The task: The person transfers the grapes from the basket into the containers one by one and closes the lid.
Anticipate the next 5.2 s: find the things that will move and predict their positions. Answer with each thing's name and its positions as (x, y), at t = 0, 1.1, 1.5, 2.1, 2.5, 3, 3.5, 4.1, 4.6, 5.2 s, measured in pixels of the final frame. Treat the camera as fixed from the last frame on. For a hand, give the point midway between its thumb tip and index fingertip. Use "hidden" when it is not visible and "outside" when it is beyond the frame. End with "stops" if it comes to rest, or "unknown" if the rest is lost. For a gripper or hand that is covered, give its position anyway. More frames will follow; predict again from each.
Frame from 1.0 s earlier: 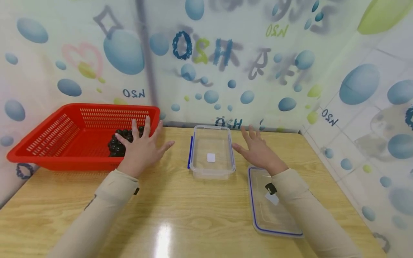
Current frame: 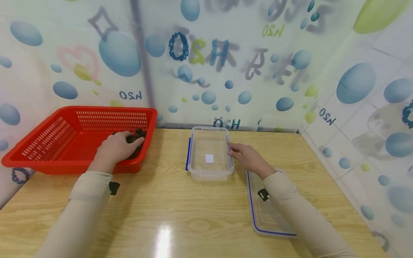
bunch of dark grapes: (132, 139) (130, 142) (123, 124) (167, 112) (201, 122) (216, 131) (216, 142) (215, 144) (216, 145) (212, 144)
left hand: (134, 137) (131, 145) (122, 124) (166, 113) (198, 122) (217, 132) (218, 141) (215, 143) (215, 144) (207, 133)

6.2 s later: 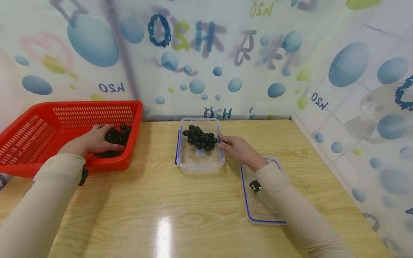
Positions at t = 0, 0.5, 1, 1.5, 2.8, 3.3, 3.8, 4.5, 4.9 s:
bunch of dark grapes: (115, 139) (116, 140) (109, 129) (153, 111) (205, 148) (206, 149) (205, 150) stops
left hand: (115, 137) (113, 142) (105, 128) (147, 115) (201, 140) (201, 142) (198, 142) (204, 143) (205, 148)

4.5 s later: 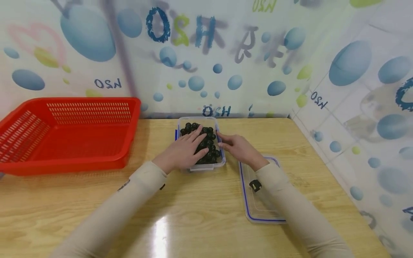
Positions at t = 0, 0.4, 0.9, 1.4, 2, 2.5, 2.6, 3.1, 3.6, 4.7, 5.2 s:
clear plastic lid with blue rim: (263, 190) (263, 190) (263, 190) (263, 190) (266, 184) (217, 136) (208, 134) (200, 135) (199, 128) (204, 123) (200, 133)
left hand: (204, 141) (205, 147) (205, 135) (237, 182) (235, 179) (188, 132) (180, 131) (173, 130) (171, 122) (177, 121) (176, 130)
right hand: (214, 138) (214, 138) (227, 135) (284, 176) (283, 179) (238, 130) (228, 126) (218, 130) (220, 121) (224, 119) (217, 130)

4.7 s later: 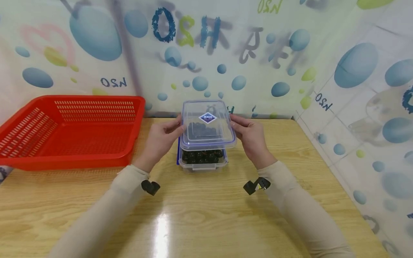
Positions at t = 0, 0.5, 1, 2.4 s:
clear plastic lid with blue rim: (207, 123) (203, 133) (203, 136) (203, 140)
left hand: (180, 120) (179, 130) (181, 137) (177, 143)
right hand: (227, 119) (220, 131) (219, 135) (222, 138)

